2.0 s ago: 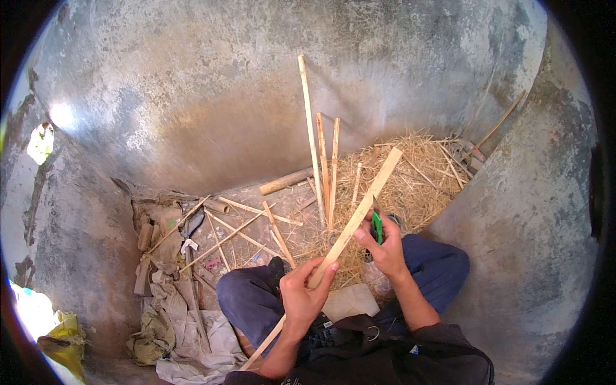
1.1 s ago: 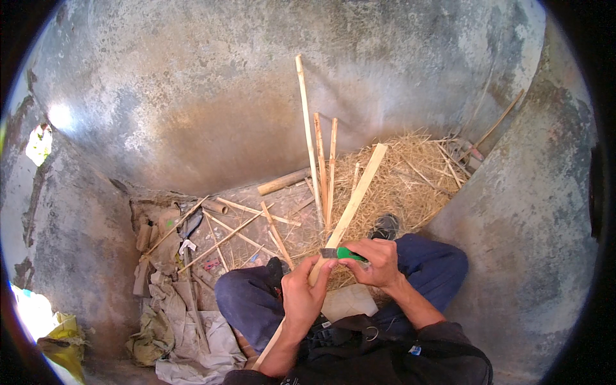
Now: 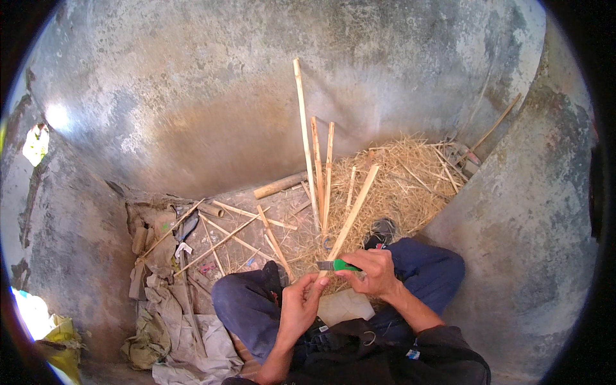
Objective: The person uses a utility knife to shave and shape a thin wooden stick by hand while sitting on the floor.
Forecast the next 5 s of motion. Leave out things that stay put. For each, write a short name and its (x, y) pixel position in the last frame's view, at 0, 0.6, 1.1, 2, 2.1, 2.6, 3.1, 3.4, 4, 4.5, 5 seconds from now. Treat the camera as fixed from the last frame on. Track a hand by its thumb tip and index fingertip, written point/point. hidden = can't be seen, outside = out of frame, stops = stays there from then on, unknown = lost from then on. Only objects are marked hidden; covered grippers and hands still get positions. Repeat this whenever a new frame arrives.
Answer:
green utility knife: (342, 266) (417, 187) (374, 235) (335, 270) (336, 268) (403, 192) (336, 271) (353, 236) (369, 226) (370, 225) (345, 264)
long flat bamboo strip: (326, 270) (321, 284) (313, 272) (319, 263) (319, 263) (312, 284) (314, 281) (313, 279) (318, 277) (328, 275) (321, 275)
left hand: (324, 279)/(326, 282) (308, 303)/(316, 315) (298, 282)/(311, 303) (322, 281)/(317, 279) (320, 282)/(316, 280) (315, 299)/(307, 300) (324, 284)/(314, 282) (318, 288)/(310, 290) (307, 285)/(315, 306) (323, 277)/(339, 289) (330, 278)/(331, 272)
right hand: (336, 273)/(343, 260) (412, 190)/(414, 189) (370, 239)/(380, 232) (329, 279)/(335, 265) (330, 278)/(336, 263) (392, 202)/(393, 196) (328, 280)/(337, 266) (349, 242)/(355, 232) (356, 229)/(352, 219) (348, 233)/(346, 226) (341, 272)/(347, 258)

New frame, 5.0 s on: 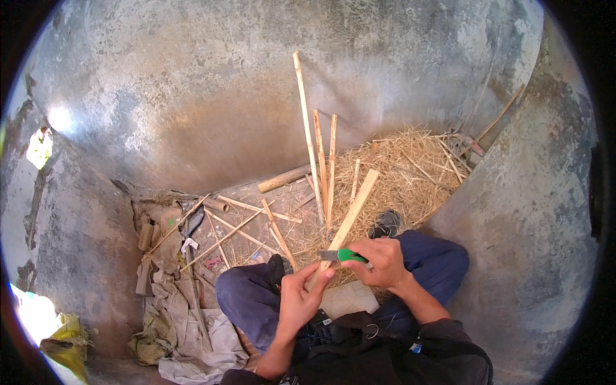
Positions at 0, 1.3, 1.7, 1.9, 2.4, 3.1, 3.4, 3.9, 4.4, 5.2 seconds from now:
green utility knife: (346, 255) (370, 222) (410, 187) (384, 222) (392, 217) (352, 251) (355, 238) (352, 243) (350, 232) (429, 163)
long flat bamboo strip: (322, 267) (326, 273) (314, 281) (321, 287) (324, 277) (322, 269) (323, 265) (317, 268) (320, 268) (302, 289)
left hand: (331, 270)/(333, 264) (327, 283)/(330, 281) (318, 296)/(313, 297) (327, 289)/(321, 287) (333, 273)/(330, 266) (330, 269)/(326, 262) (322, 274)/(326, 270) (313, 279)/(323, 278) (314, 277)/(325, 276) (288, 303)/(297, 303)
right hand: (342, 263)/(349, 249) (361, 231)/(369, 219) (407, 190)/(407, 186) (372, 220)/(371, 208) (374, 219)/(374, 204) (346, 259)/(352, 245) (357, 236)/(363, 224) (347, 249)/(352, 237) (344, 239)/(351, 228) (416, 169)/(419, 169)

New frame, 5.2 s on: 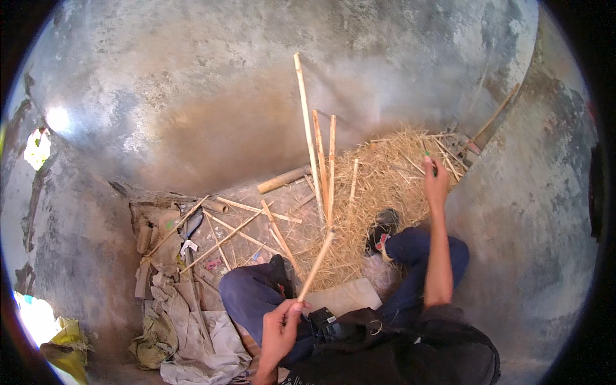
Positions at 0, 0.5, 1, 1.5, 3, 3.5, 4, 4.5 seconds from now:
green utility knife: (428, 161) (370, 240) (351, 243) (362, 235) (402, 194) (383, 219) (399, 198) (399, 192)
long flat bamboo strip: (307, 286) (311, 128) (336, 210) (344, 239) (325, 116) (368, 113) (393, 134) (401, 150)
left hand: (295, 299)/(303, 300) (312, 146)/(303, 137) (391, 64)/(368, 28) (291, 211)/(281, 202) (289, 247)/(286, 246) (306, 261)/(310, 261) (323, 268)/(324, 266) (330, 272)/(321, 260)
right hand: (416, 166)/(418, 166) (367, 244)/(371, 239) (348, 249)/(348, 239) (364, 241)/(366, 236) (398, 200)/(392, 197) (382, 222)/(379, 216) (390, 205)/(376, 192) (373, 203)/(367, 187)

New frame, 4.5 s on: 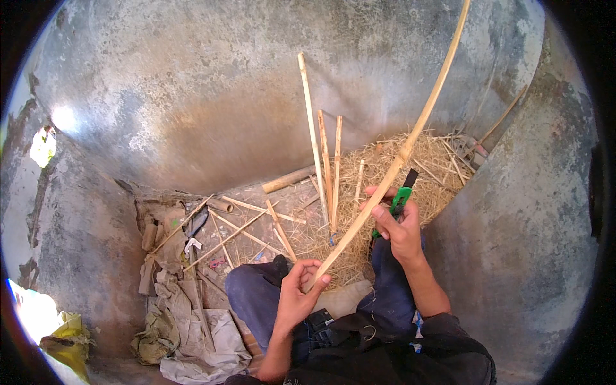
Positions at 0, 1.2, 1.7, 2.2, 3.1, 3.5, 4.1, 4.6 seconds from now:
green utility knife: (401, 197) (358, 255) (355, 251) (353, 245) (390, 234) (395, 203) (382, 203) (379, 204)
long flat bamboo strip: (404, 154) (390, 149) (380, 152) (370, 157) (365, 173) (358, 178) (365, 181) (366, 186)
left hand: (329, 276)/(321, 264) (336, 274)/(330, 277) (333, 272)/(327, 282) (329, 272)/(325, 285) (316, 280)/(313, 276) (313, 276)/(307, 272) (323, 275)/(318, 268) (322, 272)/(318, 266)
right hand: (373, 208)/(369, 191) (350, 266)/(355, 246) (348, 261)/(356, 246) (350, 248)/(358, 234) (384, 249)/(380, 234) (371, 212)/(367, 188) (363, 207)/(360, 193) (367, 206)/(370, 202)

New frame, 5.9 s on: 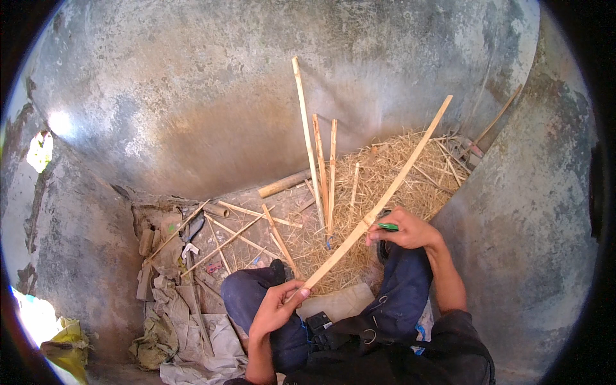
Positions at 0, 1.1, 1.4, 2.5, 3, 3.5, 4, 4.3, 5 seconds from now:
green utility knife: (388, 227) (342, 257) (343, 252) (349, 256) (368, 216) (353, 241) (361, 231) (362, 219) (347, 244)
long flat bamboo strip: (370, 220) (360, 173) (357, 175) (358, 188) (357, 200) (356, 187) (355, 194) (349, 199) (353, 194)
left hand: (308, 292)/(311, 291) (320, 279)/(318, 272) (323, 278)/(325, 273) (320, 283)/(335, 287) (319, 291)/(332, 293) (313, 283)/(326, 299) (317, 288)/(323, 303) (314, 292)/(321, 311) (315, 290)/(317, 301)
right hand: (372, 237)/(369, 240) (337, 266)/(341, 251) (337, 262)/(343, 248) (343, 265)/(349, 251) (359, 224)/(367, 213) (346, 249)/(352, 236) (354, 237)/(362, 227) (357, 224)/(362, 216) (342, 249)/(350, 237)

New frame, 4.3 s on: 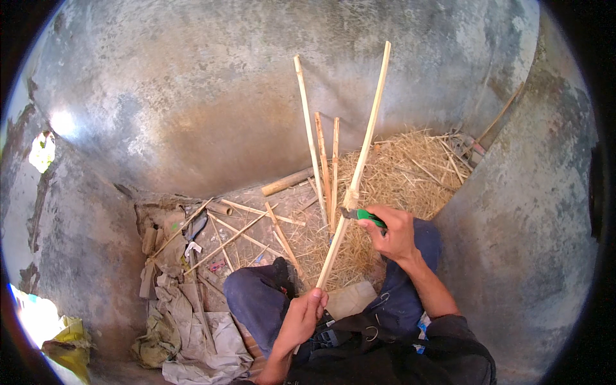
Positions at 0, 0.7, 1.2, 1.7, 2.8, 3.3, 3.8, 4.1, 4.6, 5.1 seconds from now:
green utility knife: (365, 216) (350, 241) (363, 216) (343, 257) (384, 196) (386, 200) (393, 190) (400, 175) (335, 242) (359, 217)
long flat bamboo strip: (352, 196) (357, 191) (358, 199) (355, 177) (365, 186) (362, 191) (354, 179) (274, 168) (256, 233) (293, 233)
left hand: (317, 289)/(324, 308) (318, 287)/(320, 298) (317, 291)/(321, 300) (325, 283)/(321, 282) (323, 273)/(317, 274) (328, 279)/(329, 285) (322, 262)/(324, 278) (312, 240)/(315, 260) (345, 241)/(347, 233) (335, 299)/(332, 277)
right hand: (360, 221)/(365, 213) (345, 245)/(353, 233) (364, 220)/(360, 227) (337, 264)/(344, 252) (365, 200)/(360, 180) (362, 206)/(364, 214) (365, 195)/(359, 195) (372, 179)/(368, 169) (324, 246)/(318, 215) (353, 222)/(343, 208)

